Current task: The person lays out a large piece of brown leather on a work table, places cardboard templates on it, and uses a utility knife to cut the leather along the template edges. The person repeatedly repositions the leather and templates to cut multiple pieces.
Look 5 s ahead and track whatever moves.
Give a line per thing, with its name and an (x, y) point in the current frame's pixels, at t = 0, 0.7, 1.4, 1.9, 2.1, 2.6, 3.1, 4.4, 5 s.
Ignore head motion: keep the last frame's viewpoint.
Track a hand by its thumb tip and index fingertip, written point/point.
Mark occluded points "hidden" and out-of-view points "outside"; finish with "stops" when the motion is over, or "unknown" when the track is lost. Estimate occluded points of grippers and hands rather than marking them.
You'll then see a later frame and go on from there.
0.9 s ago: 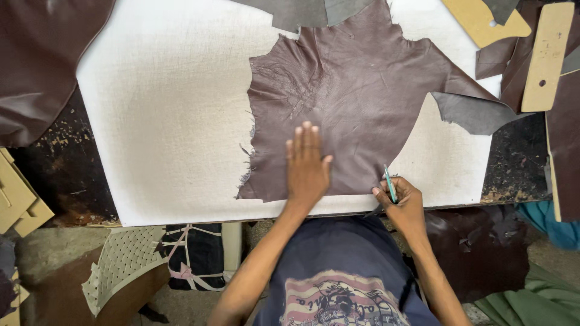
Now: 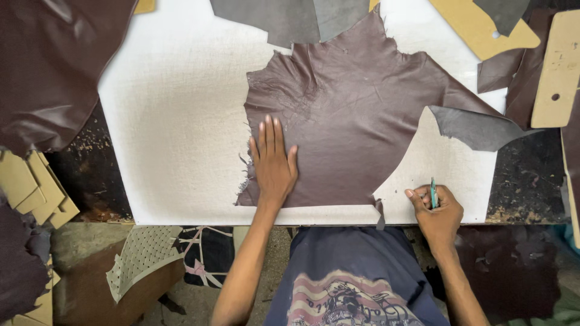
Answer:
teal utility knife: (433, 194) (449, 184) (444, 180) (437, 179) (380, 210) (402, 187) (386, 179) (267, 154) (263, 152)
notched yellow cardboard template with a hole: hidden outside outside (240, 107) (240, 228) (329, 173) (316, 174) (305, 166) (302, 166)
left hand: (294, 147)/(275, 123) (264, 23)/(270, 12) outside unknown
right hand: (410, 193)/(419, 196) (424, 185)/(430, 188) (418, 180)/(424, 184) (413, 179)/(415, 181) (370, 207)/(359, 207) (378, 182)/(375, 178) (369, 180)/(377, 180) (281, 160)/(267, 143) (275, 157)/(265, 142)

